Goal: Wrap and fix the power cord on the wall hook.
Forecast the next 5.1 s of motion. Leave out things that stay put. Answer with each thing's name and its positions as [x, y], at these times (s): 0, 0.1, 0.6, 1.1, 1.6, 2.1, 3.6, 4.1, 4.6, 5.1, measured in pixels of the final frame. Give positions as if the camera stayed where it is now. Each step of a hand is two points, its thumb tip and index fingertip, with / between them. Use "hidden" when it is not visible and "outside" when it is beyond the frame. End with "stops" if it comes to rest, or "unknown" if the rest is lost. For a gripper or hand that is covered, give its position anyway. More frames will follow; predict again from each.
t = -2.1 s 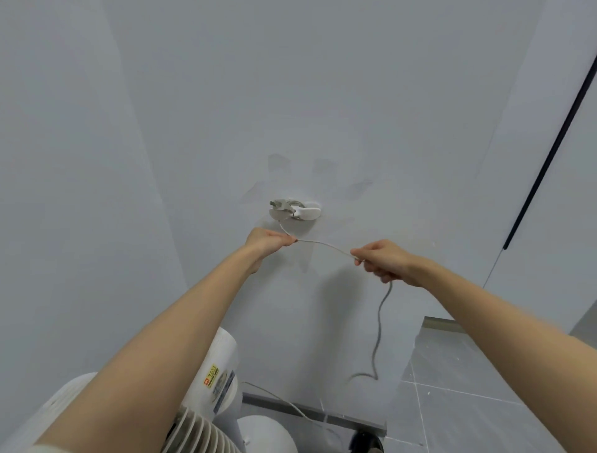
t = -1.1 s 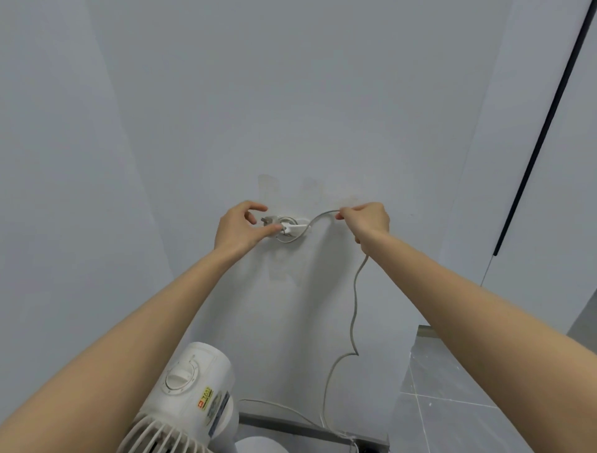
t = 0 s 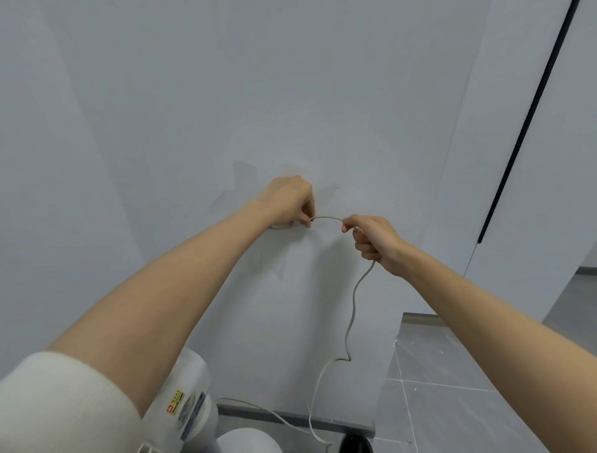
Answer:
white power cord with plug: [354, 294] [355, 291] [342, 281] [325, 285] [333, 300] [338, 318] [349, 280] [359, 280] [349, 276] [331, 278]
left hand: [310, 224]/[310, 218] [311, 217]/[310, 216] [292, 186]/[288, 185] [251, 195]/[249, 194] [228, 212]/[237, 208] [234, 227]/[235, 218] [299, 213]/[299, 210] [293, 203]/[290, 204] [270, 194]/[275, 193] [243, 203]/[252, 201]
right hand: [347, 225]/[348, 232] [347, 226]/[348, 233] [329, 205]/[335, 223] [289, 217]/[285, 229] [258, 237]/[254, 247] [264, 248]/[262, 256] [327, 208]/[323, 213] [336, 186]/[334, 207] [314, 208]/[308, 218] [275, 216]/[262, 226]

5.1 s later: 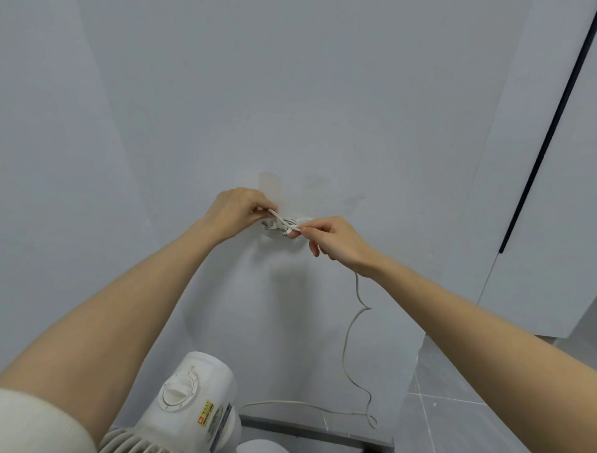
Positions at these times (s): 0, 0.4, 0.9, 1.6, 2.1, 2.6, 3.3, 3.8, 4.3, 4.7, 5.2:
white power cord with plug: [357, 290] [337, 299] [358, 331] [368, 336] [382, 320] [364, 288] [369, 269] [353, 261] [343, 264] [343, 265] [351, 276]
left hand: [268, 212]/[276, 211] [247, 212]/[270, 212] [259, 227]/[269, 227] [258, 230]/[261, 235] [280, 214]/[276, 213] [287, 210]/[273, 208] [286, 217]/[277, 213] [286, 215]/[279, 212] [290, 221]/[284, 216] [295, 201]/[281, 218] [275, 202]/[276, 214]
right hand: [301, 226]/[289, 237] [272, 238]/[267, 253] [286, 263]/[281, 271] [314, 256]/[318, 268] [336, 240]/[337, 253] [335, 231]/[331, 234] [325, 186]/[324, 200] [311, 172]/[310, 182] [297, 179]/[294, 190] [297, 180]/[294, 192] [305, 209]/[297, 221]

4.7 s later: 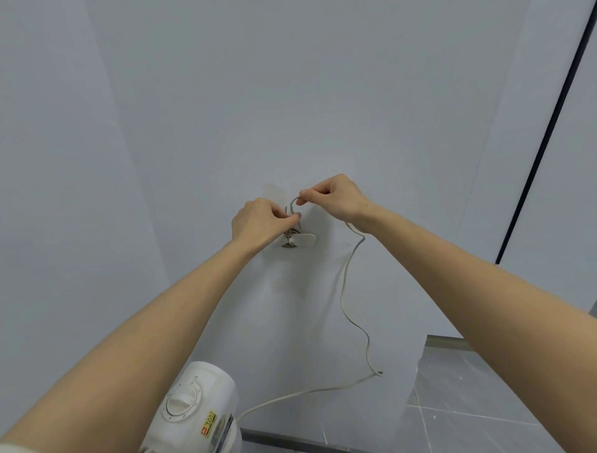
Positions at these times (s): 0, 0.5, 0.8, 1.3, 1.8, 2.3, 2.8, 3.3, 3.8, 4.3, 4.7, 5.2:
white power cord with plug: [345, 276] [352, 286] [349, 286] [342, 286] [335, 300] [337, 305] [336, 308] [332, 303] [329, 300] [330, 308] [342, 312] [374, 305]
left hand: [298, 213]/[284, 229] [278, 214]/[279, 225] [279, 217]/[282, 227] [274, 226]/[280, 221] [269, 233]/[268, 231] [258, 242]/[269, 235] [269, 232]/[267, 236] [280, 211]/[280, 211] [278, 204]/[280, 207] [262, 239]/[260, 243] [278, 257]/[275, 258] [287, 247]/[268, 247]
right hand: [301, 192]/[297, 204] [308, 220]/[301, 232] [313, 209]/[302, 218] [304, 216]/[302, 230] [294, 252]/[294, 265] [292, 259]/[289, 269] [289, 259]/[285, 268] [290, 252]/[291, 263] [286, 241]/[286, 248] [279, 260]/[281, 266] [304, 267]/[306, 270] [343, 252]/[352, 265]

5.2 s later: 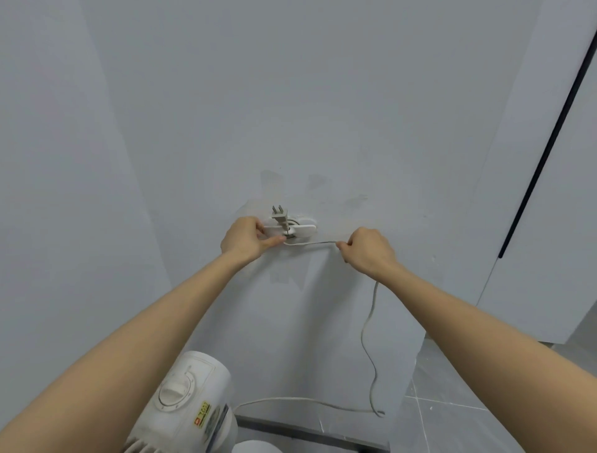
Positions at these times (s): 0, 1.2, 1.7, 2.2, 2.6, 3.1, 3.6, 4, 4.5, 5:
white power cord with plug: [374, 297] [349, 262] [349, 256] [353, 256] [340, 259] [345, 260] [339, 267] [325, 269] [332, 288] [336, 294]
left hand: [286, 236]/[266, 237] [290, 212]/[286, 204] [296, 201]/[290, 208] [311, 186]/[287, 204] [297, 186]/[283, 206] [296, 191]/[293, 205] [279, 194]/[281, 193] [263, 189]/[260, 205] [255, 238]/[262, 232] [260, 243]/[266, 232]
right hand: [343, 242]/[352, 256] [323, 195]/[326, 201] [329, 164]/[315, 173] [328, 167]/[311, 173] [310, 175]/[304, 182] [317, 177]/[309, 183] [308, 197]/[305, 211] [296, 202]/[296, 217] [291, 239]/[291, 254] [296, 245]/[292, 261]

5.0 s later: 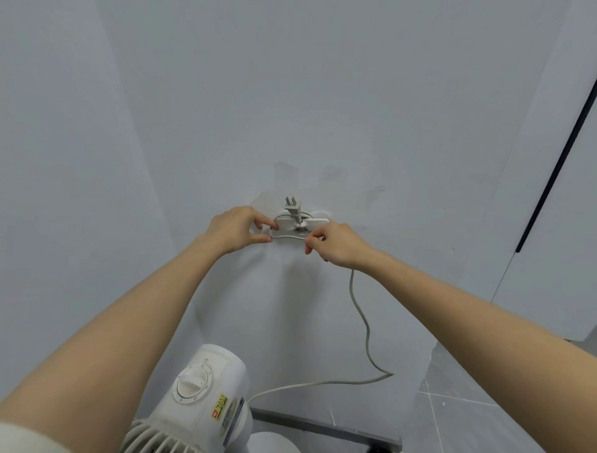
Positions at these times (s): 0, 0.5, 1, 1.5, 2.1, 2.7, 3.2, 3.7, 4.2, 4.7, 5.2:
white power cord with plug: [352, 288] [379, 295] [386, 287] [388, 273] [383, 269] [387, 275] [367, 266] [372, 266] [377, 265] [363, 265] [348, 267]
left hand: [274, 236]/[279, 225] [289, 238]/[300, 237] [301, 238]/[306, 236] [305, 207]/[295, 216] [303, 210]/[296, 199] [314, 216]/[318, 215] [317, 208]/[316, 207] [323, 203]/[322, 208] [331, 184]/[326, 188] [312, 184]/[312, 182] [286, 197]/[286, 195]
right hand: [310, 239]/[306, 254] [350, 244]/[352, 255] [367, 231]/[377, 241] [368, 210]/[382, 220] [359, 197]/[373, 213] [359, 203]/[377, 220] [331, 184]/[337, 202] [353, 183]/[359, 194] [363, 187]/[359, 193] [344, 193]/[335, 201] [311, 209]/[308, 224]

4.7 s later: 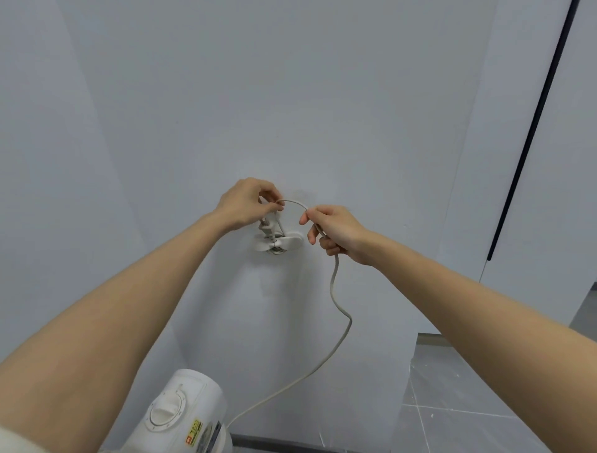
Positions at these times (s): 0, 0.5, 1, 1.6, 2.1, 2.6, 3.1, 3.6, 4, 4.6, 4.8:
white power cord with plug: [332, 282] [318, 285] [320, 300] [320, 307] [342, 306] [352, 286] [332, 273] [309, 269] [275, 271] [227, 283] [215, 287]
left hand: [283, 207]/[283, 206] [259, 220]/[258, 219] [230, 233]/[255, 233] [239, 244]/[257, 242] [261, 249]/[259, 246] [263, 243]/[253, 243] [256, 234]/[251, 232] [244, 225]/[247, 224] [248, 257]/[259, 252] [237, 226]/[234, 242] [222, 230]/[229, 238]
right hand: [311, 216]/[302, 224] [280, 232]/[278, 246] [272, 257]/[270, 270] [277, 275]/[272, 288] [315, 259]/[321, 265] [325, 242]/[338, 249] [333, 230]/[316, 226] [303, 209]/[293, 218] [271, 207]/[269, 212] [278, 211]/[266, 210] [279, 219]/[267, 214]

